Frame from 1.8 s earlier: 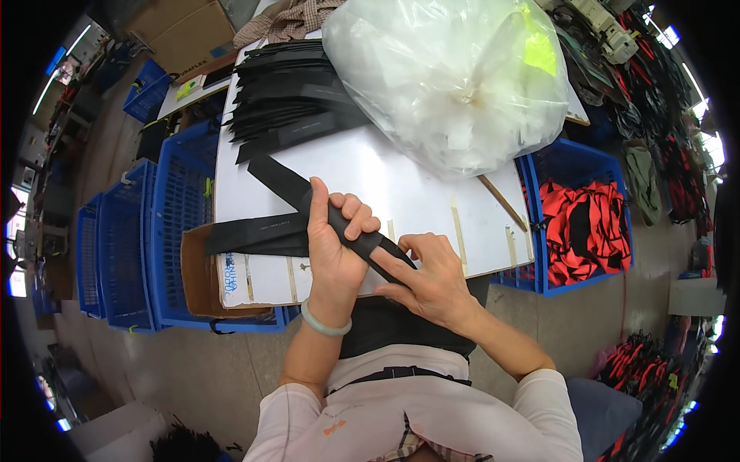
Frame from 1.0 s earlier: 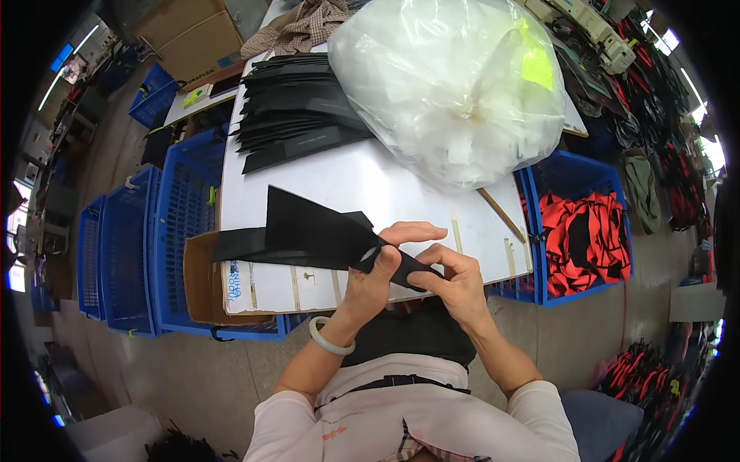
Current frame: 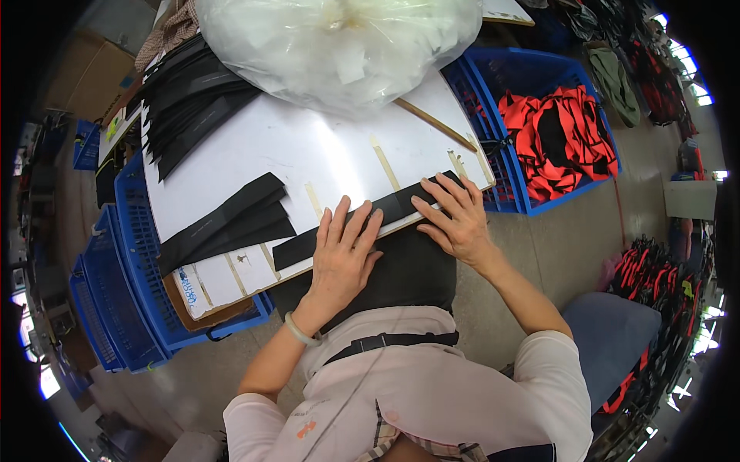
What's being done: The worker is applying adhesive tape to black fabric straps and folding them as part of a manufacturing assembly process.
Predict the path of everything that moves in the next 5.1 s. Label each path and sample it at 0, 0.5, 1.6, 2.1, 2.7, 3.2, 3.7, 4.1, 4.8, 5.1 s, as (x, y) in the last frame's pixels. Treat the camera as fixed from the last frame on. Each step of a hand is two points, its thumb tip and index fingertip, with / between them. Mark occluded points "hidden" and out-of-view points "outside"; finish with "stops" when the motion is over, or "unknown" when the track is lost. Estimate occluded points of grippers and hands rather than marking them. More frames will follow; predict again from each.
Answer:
black fabric strap: (376, 215) (369, 217) (368, 218) (368, 219) (368, 218) (372, 216) (377, 217) (366, 216) (188, 131) (198, 129)
left hand: (373, 257)/(378, 214) (385, 247)/(389, 209) (391, 241)/(392, 207) (392, 244)/(391, 207) (395, 237)/(392, 206) (403, 240)/(395, 212) (397, 234)/(385, 203) (394, 229)/(399, 203) (237, 224)/(227, 208) (243, 224)/(232, 208)
right hand: (424, 227)/(418, 201) (427, 216)/(415, 201) (432, 212)/(419, 197) (429, 214)/(417, 199) (434, 212)/(423, 197) (328, 248)/(323, 235) (332, 239)/(329, 225) (459, 179)/(464, 166) (255, 123)/(243, 108) (239, 114)/(232, 108)

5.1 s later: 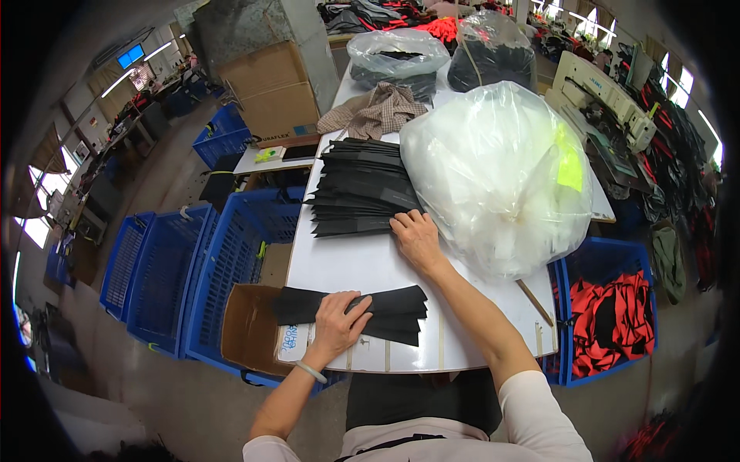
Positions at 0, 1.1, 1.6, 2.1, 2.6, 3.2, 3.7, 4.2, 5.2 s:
black fabric strap: (347, 305) (415, 285) (425, 283) (428, 293) (413, 297) (425, 296) (413, 309) (436, 300) (425, 305)
small translucent adhesive tape strip: hidden hidden hidden hidden hidden hidden (500, 262) (469, 302) (450, 315)
left hand: (368, 315)/(369, 300) (423, 269)/(428, 271) (424, 265)/(433, 273) (430, 265)/(437, 274) (403, 272)/(417, 282) (409, 269)/(430, 286) (401, 271)/(416, 297) (470, 299)/(465, 287) (463, 318)/(460, 320)
right hand: (398, 232)/(394, 225) (428, 325)/(445, 326) (448, 316)/(451, 315) (453, 319)/(447, 321) (437, 334)/(451, 317) (443, 336)/(461, 313) (494, 267)/(505, 265) (485, 312)/(490, 307) (457, 337)/(462, 326)

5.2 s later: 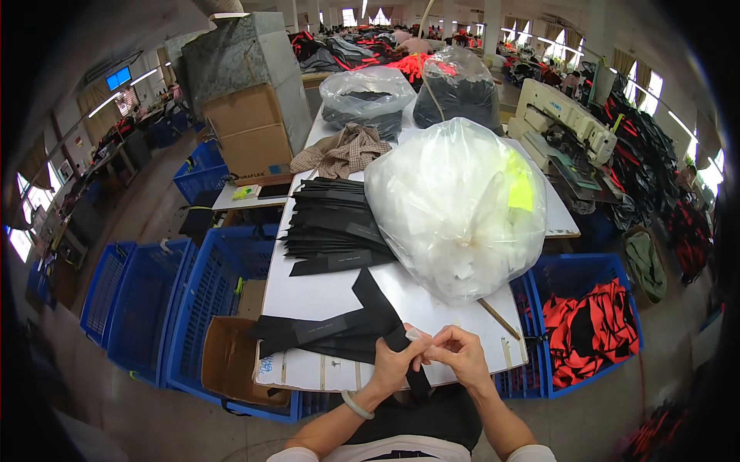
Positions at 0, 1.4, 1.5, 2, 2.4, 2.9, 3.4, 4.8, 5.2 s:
black fabric strap: (393, 329) (374, 330) (378, 331) (371, 333) (368, 331) (382, 332) (442, 370) (434, 373) (434, 374)
small translucent adhesive tape strip: (417, 337) (411, 355) (412, 357) hidden hidden hidden hidden hidden hidden
left hand: (429, 339)/(427, 341) (346, 300)/(371, 320) (352, 301)/(377, 323) (348, 301)/(371, 322) (348, 302)/(371, 323) (394, 329)/(426, 320) (440, 407)/(447, 385) (446, 392)/(459, 371) (446, 393)/(459, 371)
right hand: (425, 357)/(430, 347) (417, 370)/(432, 363) (414, 369)/(428, 363) (398, 373)/(401, 355) (392, 386)/(395, 357) (424, 369)/(426, 363) (463, 371)/(462, 361) (473, 382)/(469, 368) (474, 382)/(470, 368)

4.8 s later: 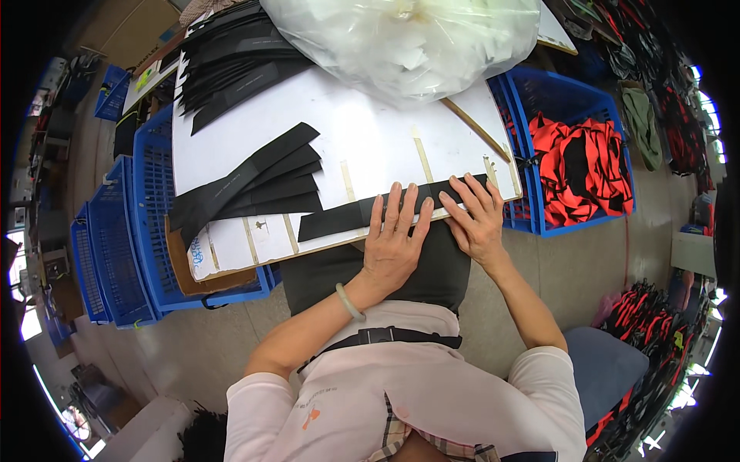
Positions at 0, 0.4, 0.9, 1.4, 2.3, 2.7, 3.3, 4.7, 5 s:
black fabric strap: (395, 207) (397, 208) (399, 207) (394, 207) (387, 209) (399, 207) (388, 211) (239, 81) (239, 81)
black fabric strap: (240, 177) (240, 177) (240, 177) (240, 177) (240, 177) (240, 177) (240, 177) (268, 156) (301, 163)
left hand: (416, 232)/(428, 203) (416, 233)/(428, 203) (412, 235)/(425, 202) (416, 234)/(428, 203) (427, 233)/(436, 201) (424, 237)/(433, 204) (424, 232)/(436, 203) (250, 143)/(265, 123) (272, 139)/(295, 127)
right hand: (450, 216)/(443, 197) (452, 215)/(444, 197) (460, 218)/(455, 192) (457, 219)/(456, 190) (335, 224)/(341, 218) (329, 228)/(334, 219) (352, 193)/(353, 187) (306, 172)/(313, 165) (345, 194)/(367, 194)

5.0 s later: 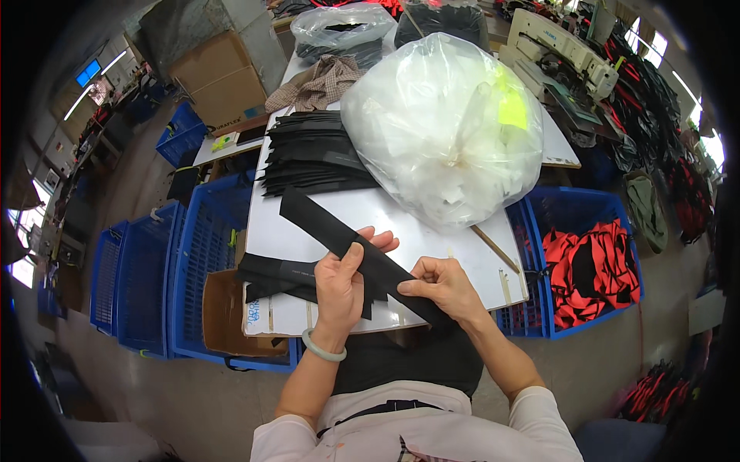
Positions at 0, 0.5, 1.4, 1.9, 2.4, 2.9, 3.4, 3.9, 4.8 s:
black fabric strap: (368, 261) (371, 248) (368, 260) (380, 273) (379, 271) (398, 260) (391, 263) (370, 264) (356, 268)
small translucent adhesive tape strip: hidden hidden hidden hidden (458, 202) (418, 262) (414, 270) (418, 294) (404, 292)
left hand: (360, 240)/(375, 235) (363, 224)/(377, 228) (356, 221)/(367, 248) (385, 244)/(391, 267) (394, 249)/(400, 265) (431, 262)/(432, 261) (420, 266)/(420, 269) (367, 231)/(379, 249) (336, 229)/(359, 245)
right hand: (399, 288)/(414, 290) (405, 272)/(410, 270) (447, 223)/(455, 216) (455, 195)/(462, 194) (461, 204)/(469, 209) (434, 284)/(438, 283) (417, 284)/(422, 284) (422, 302)/(428, 298) (414, 309)/(427, 305)

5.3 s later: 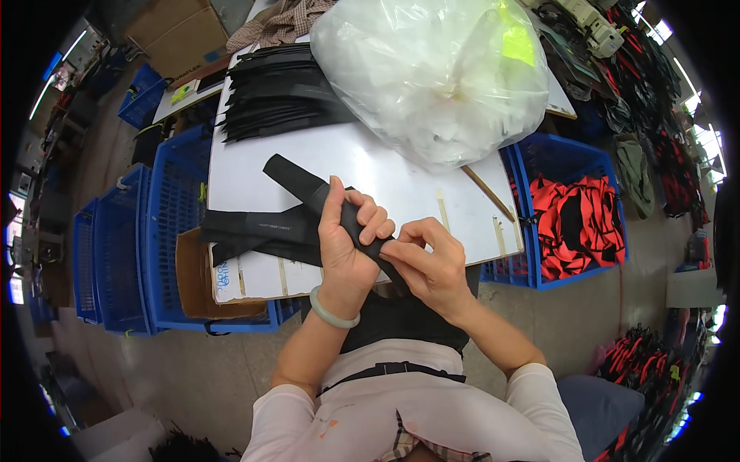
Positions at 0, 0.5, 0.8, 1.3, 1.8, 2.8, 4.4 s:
black fabric strap: (347, 219) (336, 216) (349, 237) (405, 239) (416, 258) stops
left hand: (324, 178)/(348, 202) (311, 185)/(344, 203) (386, 242)/(397, 213) (315, 232)/(296, 188) (411, 303)/(425, 261) (421, 288)/(440, 256) (428, 284)/(438, 259)
right hand: (387, 260)/(388, 247) (385, 280)/(382, 251) (402, 260)/(406, 250) (455, 251)/(458, 240) (447, 278)/(454, 248) (459, 272)/(453, 255) (424, 281)/(430, 256)

